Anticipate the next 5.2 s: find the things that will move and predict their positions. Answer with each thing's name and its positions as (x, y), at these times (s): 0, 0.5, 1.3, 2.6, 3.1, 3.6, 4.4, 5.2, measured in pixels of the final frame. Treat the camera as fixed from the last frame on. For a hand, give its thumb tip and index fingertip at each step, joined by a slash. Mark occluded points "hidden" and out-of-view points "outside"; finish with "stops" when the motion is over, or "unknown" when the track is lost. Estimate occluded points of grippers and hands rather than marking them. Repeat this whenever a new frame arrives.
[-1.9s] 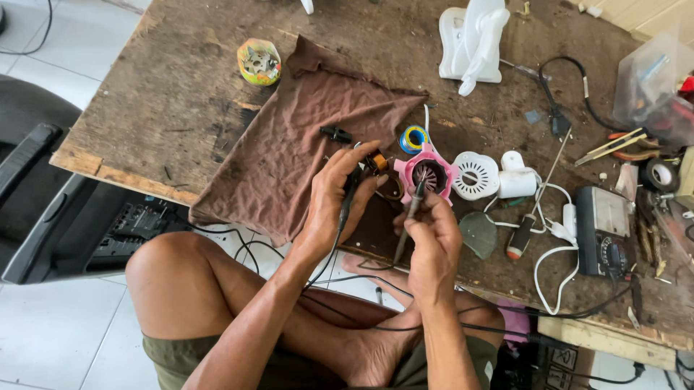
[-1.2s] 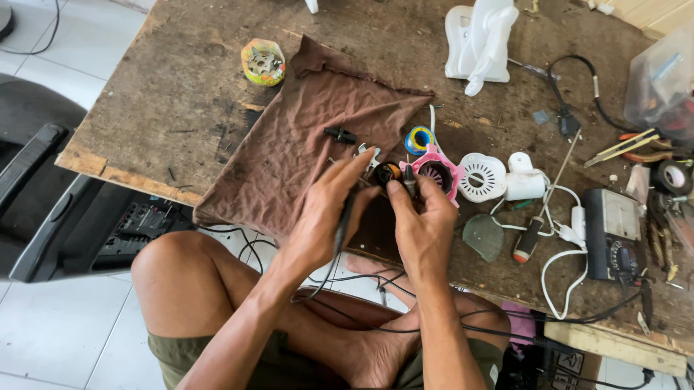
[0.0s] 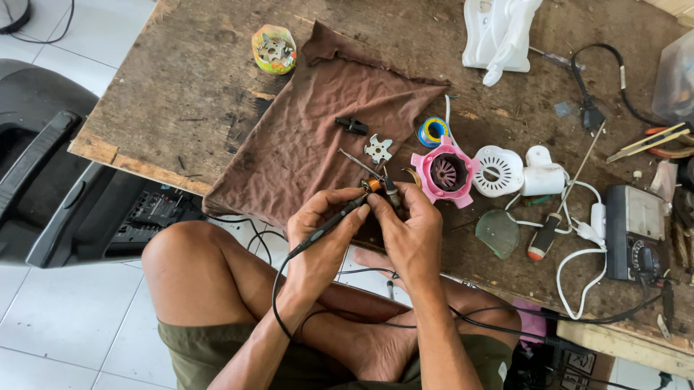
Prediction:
small copper wire coil: (372, 185) (373, 185) (377, 192) (380, 200) stops
black multimeter probe: (329, 224) (332, 225) (330, 228) (338, 238) (336, 247) (330, 238) (335, 237) (328, 234)
gray-black multimeter probe: (391, 193) (392, 193) (395, 195) (403, 222) (402, 221) (402, 223) (403, 218) (398, 215)
left hand: (366, 207)/(360, 194) (363, 206)/(360, 194) (361, 209)/(358, 197) (372, 222)/(370, 210) (371, 233)/(368, 220) (369, 226)/(368, 214) (373, 228)/(372, 216) (368, 224)/(366, 216)
right hand: (371, 196)/(378, 189) (372, 196)/(379, 186) (396, 198)/(387, 181) (405, 223)/(395, 202) (403, 223)/(393, 200) (403, 222)/(394, 201) (405, 225)/(396, 203) (402, 221)/(389, 198)

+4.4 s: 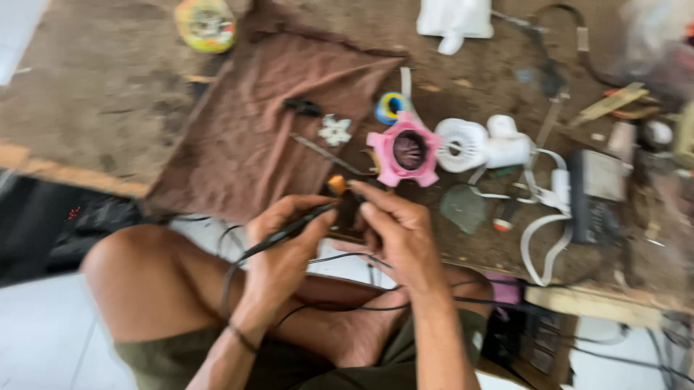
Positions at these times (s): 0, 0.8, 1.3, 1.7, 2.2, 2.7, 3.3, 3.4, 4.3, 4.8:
black multimeter probe: (288, 230) (279, 227) (276, 227) (275, 227) (281, 227) (281, 227) (276, 229) (273, 229) (296, 264) (317, 259)
gray-black multimeter probe: (360, 202) (353, 200) (344, 214) (349, 200) (356, 201) (361, 198) (359, 196) (358, 196) (372, 206) (369, 209)
right hand: (363, 208)/(351, 187) (357, 205)/(343, 182) (344, 220)/(348, 178) (354, 209)/(350, 180) (359, 206)/(351, 183) (360, 205)/(349, 186) (361, 203)/(361, 177) (355, 206)/(356, 182) (350, 207)/(351, 200) (352, 207)/(349, 204)

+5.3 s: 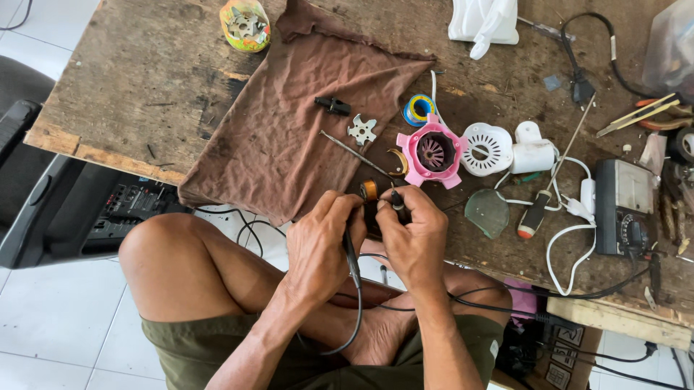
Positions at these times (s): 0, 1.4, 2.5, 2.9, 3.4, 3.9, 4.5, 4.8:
small copper wire coil: (370, 191) (370, 194) (368, 190) (368, 192) (368, 193) (367, 191) (359, 184) (349, 188)
black multimeter probe: (350, 251) (322, 243) (312, 242) (311, 232) (316, 211) (318, 216) (308, 217) (296, 219)
gray-black multimeter probe: (398, 205) (392, 206) (391, 203) (389, 201) (383, 201) (389, 200) (402, 196) (400, 203)
left hand: (360, 211)/(361, 206) (354, 210)/(359, 206) (342, 207)/(346, 195) (342, 196)/(343, 178) (358, 187)/(369, 180) (358, 184)/(361, 176) (358, 193)/(362, 177) (345, 188)/(352, 175)
right hand: (385, 204)/(380, 200) (368, 205)/(375, 190) (370, 198)/(378, 182) (373, 200)/(379, 178) (362, 205)/(371, 180) (373, 201)/(383, 184) (375, 196)/(378, 184) (381, 182)/(378, 179)

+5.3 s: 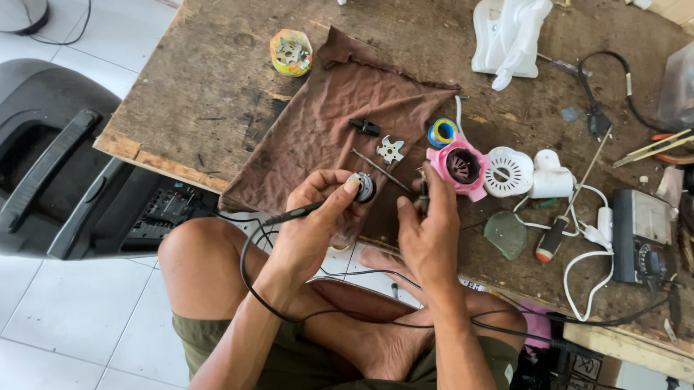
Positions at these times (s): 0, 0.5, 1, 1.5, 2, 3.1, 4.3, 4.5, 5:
small copper wire coil: (362, 187) (362, 188) (393, 205) (414, 214) (415, 215) (407, 216) (399, 213) (389, 208) (382, 201)
black multimeter probe: (296, 212) (287, 210) (317, 225) (345, 235) (345, 239) (365, 259) (362, 258) (347, 253) (312, 244)
gray-black multimeter probe: (424, 202) (410, 203) (410, 218) stops
left hand: (353, 183)/(353, 179) (349, 181)/(357, 185) (374, 200)/(388, 199) (403, 218)/(410, 203) (407, 219)/(414, 213) (408, 239)/(399, 206) (404, 234)/(390, 205) (397, 223)/(385, 199) (368, 208)/(384, 191)
right hand: (404, 199)/(424, 166) (400, 202)/(404, 177) (393, 222)/(407, 192) (412, 231)/(426, 210) (421, 226)/(426, 214) (415, 230)/(420, 215) (423, 223)/(420, 224) (424, 227)/(420, 229) (438, 225)/(434, 225)

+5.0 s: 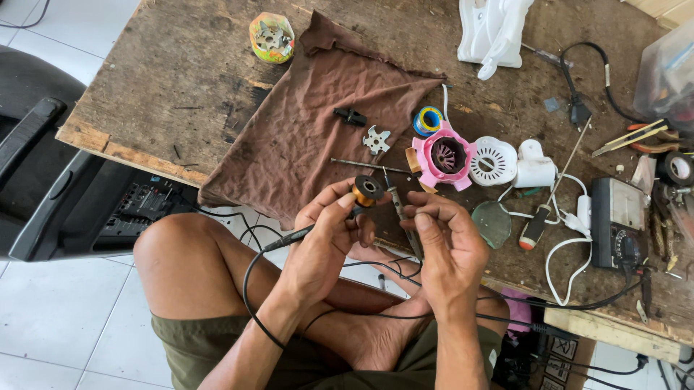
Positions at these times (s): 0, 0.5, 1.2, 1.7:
small copper wire coil: (367, 191) (378, 221) (373, 215) (374, 210)
black multimeter probe: (295, 236) (306, 247) (330, 252) (332, 247)
left hand: (352, 198)/(368, 181) (369, 213)/(390, 197) (377, 227)/(378, 202) (371, 216)/(376, 195)
right hand: (423, 215)/(419, 215) (443, 191)/(439, 193) (461, 181)/(457, 181) (451, 168)/(448, 169)

